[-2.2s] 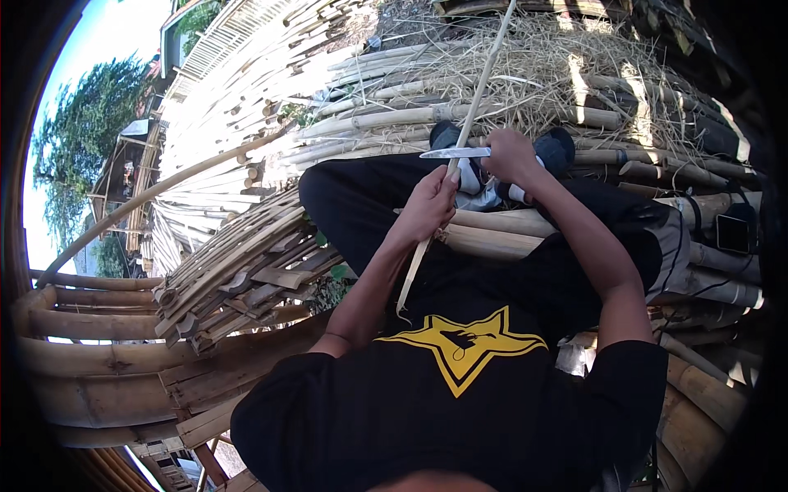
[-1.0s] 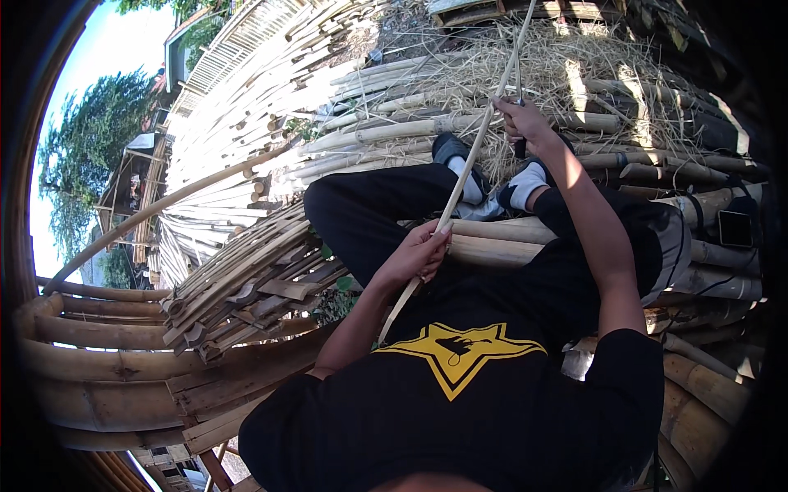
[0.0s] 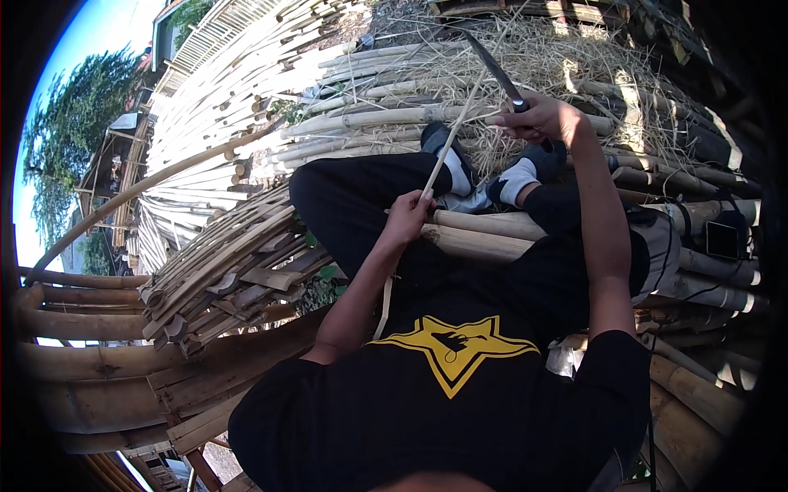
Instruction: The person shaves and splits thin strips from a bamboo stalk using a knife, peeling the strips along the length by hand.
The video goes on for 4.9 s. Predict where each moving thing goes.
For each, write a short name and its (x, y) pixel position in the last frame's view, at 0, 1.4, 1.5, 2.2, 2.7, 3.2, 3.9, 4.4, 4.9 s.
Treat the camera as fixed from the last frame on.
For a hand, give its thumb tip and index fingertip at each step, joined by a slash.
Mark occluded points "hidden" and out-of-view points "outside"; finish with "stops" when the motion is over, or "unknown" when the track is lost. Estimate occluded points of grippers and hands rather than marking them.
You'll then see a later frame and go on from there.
long thin bamboo strip: (442, 157) (455, 157) (460, 165) (437, 163) (462, 183) (446, 145) (467, 149) stops
knife with dark handle: (511, 91) (480, 133) (497, 125) (598, 74) (524, 92) (492, 113) (507, 143) (486, 161) (489, 153)
left hand: (433, 193)/(436, 207) (442, 194)/(437, 212) (448, 200)/(443, 219) (421, 214)/(423, 231) (439, 226)/(440, 243) (451, 151)/(459, 163) (478, 151)/(482, 162) (482, 162)/(480, 164) (479, 175)/(467, 169)
right hand: (499, 115)/(519, 133) (490, 141)/(500, 135) (503, 132)/(512, 129) (585, 73)/(586, 96) (500, 92)/(512, 109) (472, 119)/(478, 133) (499, 154)/(521, 160) (491, 169)/(508, 171) (496, 155)/(500, 154)

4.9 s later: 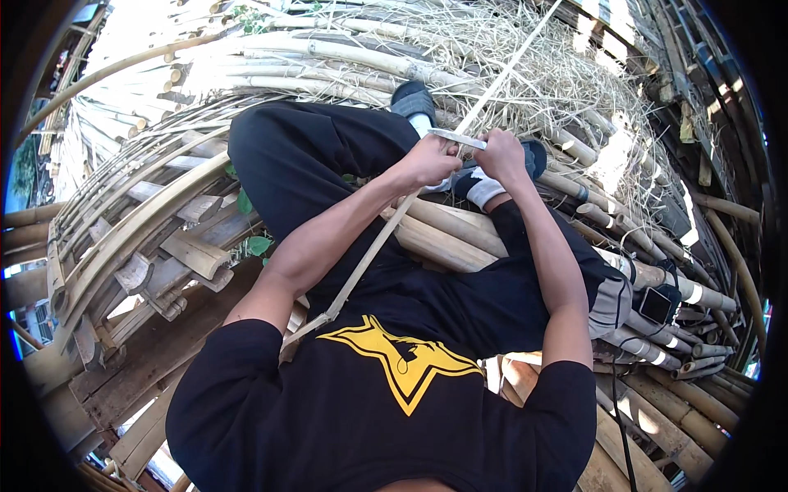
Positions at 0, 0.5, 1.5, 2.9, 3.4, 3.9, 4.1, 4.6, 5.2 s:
long thin bamboo strip: (458, 133) (459, 142) (475, 147) (445, 121) (451, 123) (464, 150) (467, 152) (458, 144) (462, 138)
knife with dark handle: (472, 143) (585, 131) (536, 125) (484, 105) (461, 131) (535, 124) (548, 121) (519, 106) (484, 141)
left hand: (460, 168)/(450, 157) (472, 161)/(453, 164) (475, 161)/(471, 167) (444, 125)/(446, 135) (452, 132)/(456, 137) (463, 159)/(467, 165) (464, 163)/(468, 171) (455, 150)/(460, 157) (454, 151)/(452, 154)
right hand: (479, 148)/(483, 148) (574, 133)/(578, 144) (546, 134)/(553, 137) (473, 110)/(486, 127) (464, 140)/(479, 149) (533, 138)/(541, 140) (560, 145)/(563, 152) (518, 117)/(528, 130) (491, 144)/(500, 147)

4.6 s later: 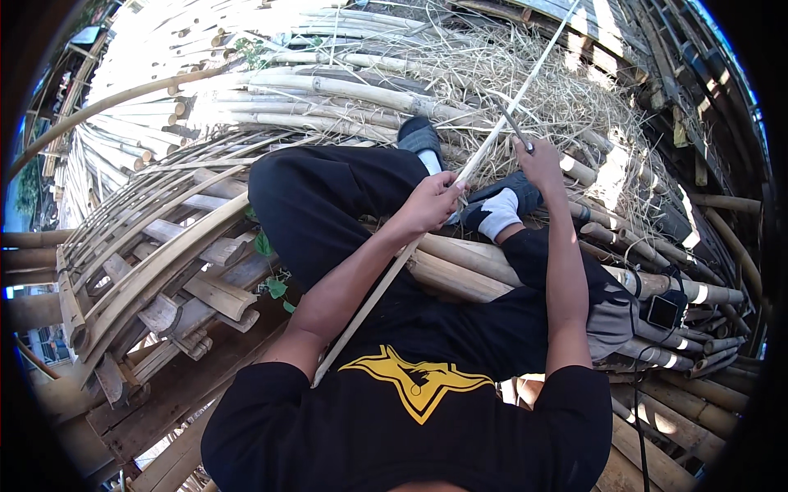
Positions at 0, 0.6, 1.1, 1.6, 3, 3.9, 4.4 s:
long thin bamboo strip: (464, 177) (467, 172) (479, 195) (475, 202) (470, 174) stops
knife with dark handle: (518, 133) (487, 170) (632, 184) (547, 150) (480, 179) (478, 173) (488, 171)
left hand: (462, 183)/(467, 190) (461, 184)/(459, 187) (470, 209)/(473, 211) (474, 213)/(476, 221) (469, 184)/(467, 189) stops
right hand: (518, 144)/(528, 156) (494, 173)/(503, 175) (618, 183)/(623, 191) (527, 143)/(523, 157) (487, 184)/(496, 190) (486, 182)/(495, 186) (496, 176)/(505, 176)

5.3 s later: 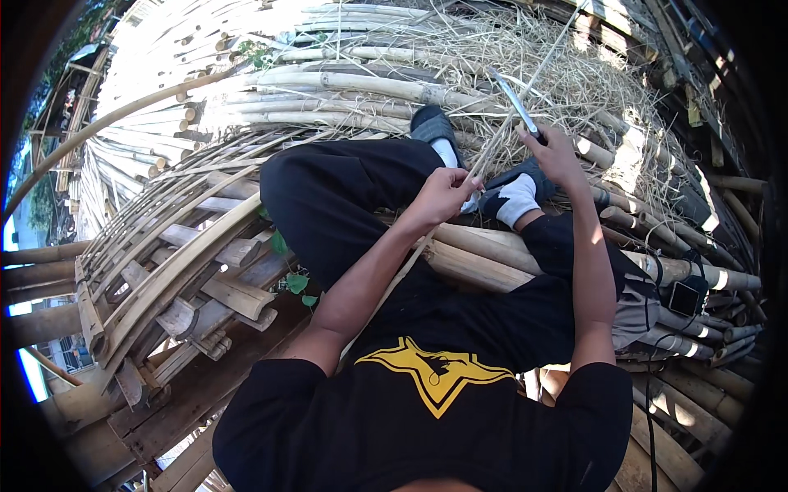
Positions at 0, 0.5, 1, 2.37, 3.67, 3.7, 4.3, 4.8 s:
knife with dark handle: (526, 118) (488, 167) (601, 144) (538, 135) (488, 177) (487, 178) (492, 173) (518, 144)
right hand: (526, 133)/(536, 148) (492, 176)/(506, 185) (592, 150)/(595, 161) (538, 154)/(551, 163) (502, 192)/(505, 190) (502, 192)/(506, 190) (503, 184)/(508, 182) (532, 155)/(537, 159)

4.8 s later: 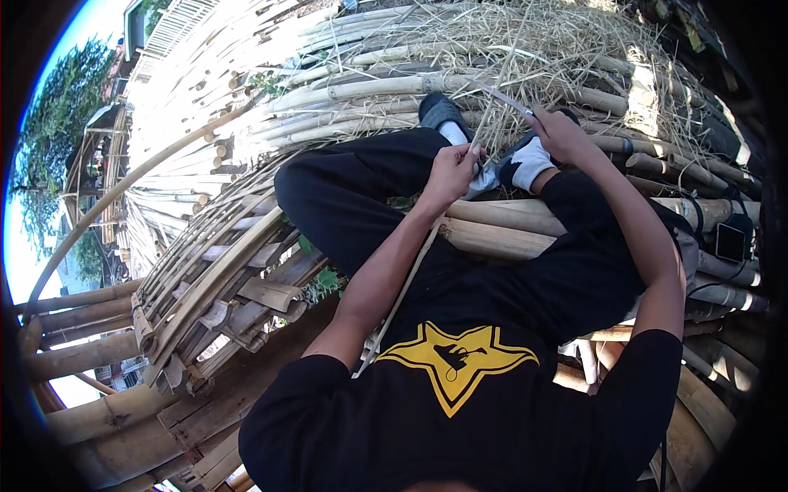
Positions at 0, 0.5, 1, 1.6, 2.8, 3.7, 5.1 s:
knife with dark handle: (520, 108) (582, 66) (494, 149) (538, 87) (497, 133) (504, 122) (513, 123)
left hand: (479, 151)/(486, 160) (484, 161)/(488, 171) (477, 153)/(480, 165) (468, 152)/(469, 163) (474, 155)/(479, 153) (474, 157)/(478, 154) (474, 163)/(480, 162)
right hand: (535, 116)/(543, 119) (582, 79)/(588, 88) (510, 157)/(519, 158) (552, 109)/(561, 112) (516, 139)/(528, 139) (514, 137)/(527, 139) (527, 128)/(538, 129)

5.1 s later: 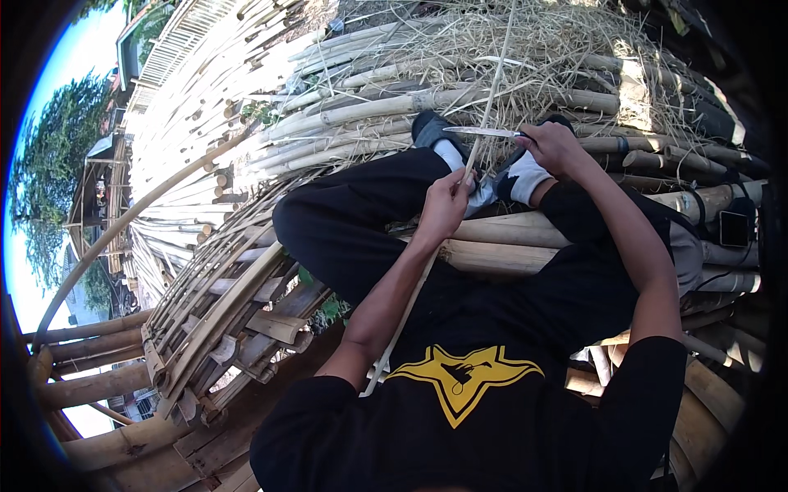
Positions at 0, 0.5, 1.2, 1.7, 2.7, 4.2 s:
long thin bamboo strip: (470, 164) (466, 162) (474, 164) (468, 163) (477, 167) (482, 178)
knife with dark handle: (505, 133) (489, 148) (525, 105) (483, 158) (528, 102) (609, 42)
left hand: (469, 178)/(475, 177) (466, 176)/(470, 172) (471, 179)/(473, 173) (470, 182)/(476, 178) (475, 179)/(485, 175) (477, 194)/(486, 185)
right hand: (520, 137)/(530, 136) (507, 150)/(521, 151) (529, 115)/(542, 123) (505, 147)/(519, 143) (539, 116)/(551, 118) (610, 54)/(611, 68)

